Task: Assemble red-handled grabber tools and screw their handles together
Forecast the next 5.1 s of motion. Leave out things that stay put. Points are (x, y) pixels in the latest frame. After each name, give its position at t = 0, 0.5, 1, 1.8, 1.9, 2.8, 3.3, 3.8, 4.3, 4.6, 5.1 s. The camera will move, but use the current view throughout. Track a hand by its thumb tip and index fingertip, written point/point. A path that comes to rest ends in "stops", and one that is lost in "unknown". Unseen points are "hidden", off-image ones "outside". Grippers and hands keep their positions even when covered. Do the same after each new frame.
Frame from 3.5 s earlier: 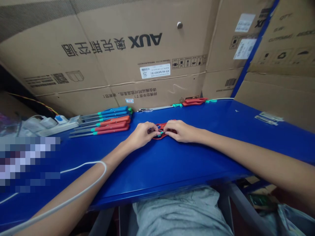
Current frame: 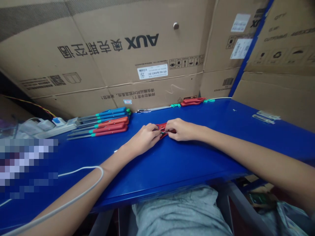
left hand: (162, 135)/(161, 137) (161, 137)/(163, 135) (151, 136)/(152, 138) (153, 134)/(155, 136) (154, 134)/(155, 137) (160, 140)/(162, 137) (160, 142)/(159, 129) (160, 142)/(162, 133) (150, 140)/(155, 137) (148, 140)/(151, 139) (150, 138)/(148, 139)
right hand: (169, 133)/(169, 137) (170, 136)/(171, 139) (169, 135)/(171, 137) (167, 134)/(165, 136) (168, 135)/(165, 135) (167, 136)/(164, 138) (169, 136)/(165, 136) (165, 135)/(162, 134) (166, 133)/(164, 136) (167, 132)/(163, 135) (170, 129)/(164, 132)

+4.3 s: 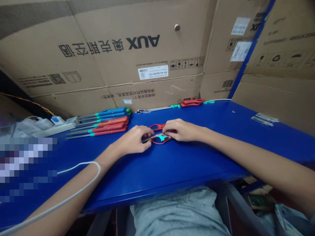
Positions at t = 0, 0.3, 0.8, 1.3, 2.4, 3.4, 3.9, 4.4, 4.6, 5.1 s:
green trigger with thin rod: (161, 137) (163, 137) (164, 134) (164, 133) (164, 132) (164, 133) (163, 131) (163, 135) (163, 135) (162, 137)
left hand: (149, 141)/(154, 137) (148, 141)/(151, 140) (149, 138)/(148, 139) (149, 136)/(148, 138) (150, 134)/(151, 136) stops
right hand: (165, 134)/(164, 137) (167, 132)/(163, 135) (169, 130)/(164, 133) (170, 129)/(164, 131) (170, 128)/(164, 131) (170, 129)/(164, 131) (170, 126)/(164, 130) (167, 129)/(162, 132) (167, 131)/(162, 133) (167, 134)/(163, 138)

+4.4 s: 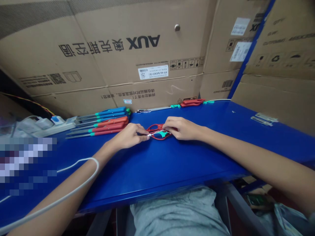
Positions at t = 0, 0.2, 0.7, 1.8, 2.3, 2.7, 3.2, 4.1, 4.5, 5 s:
left hand: (150, 137)/(151, 139) (150, 137)/(152, 139) (150, 138)/(152, 137) (155, 142)/(158, 138) (157, 143)/(159, 138) stops
right hand: (167, 129)/(162, 131) (166, 130)/(162, 133) (167, 133)/(163, 137) (163, 143)/(164, 140) stops

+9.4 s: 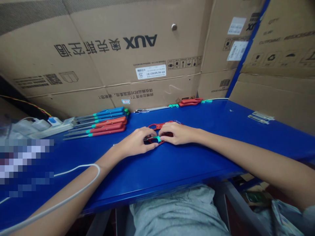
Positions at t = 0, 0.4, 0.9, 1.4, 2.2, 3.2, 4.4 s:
left hand: (158, 144)/(158, 138) (158, 144)/(157, 138) (157, 145)/(156, 140) (146, 143)/(148, 140) (142, 142)/(145, 143) (142, 140)/(146, 141) (153, 139)/(154, 142)
right hand: (160, 139)/(159, 140) (160, 139)/(160, 140) (160, 140)/(161, 141) (161, 136)/(160, 139) (162, 136)/(161, 140) (161, 137)/(162, 140) (170, 123)/(168, 120)

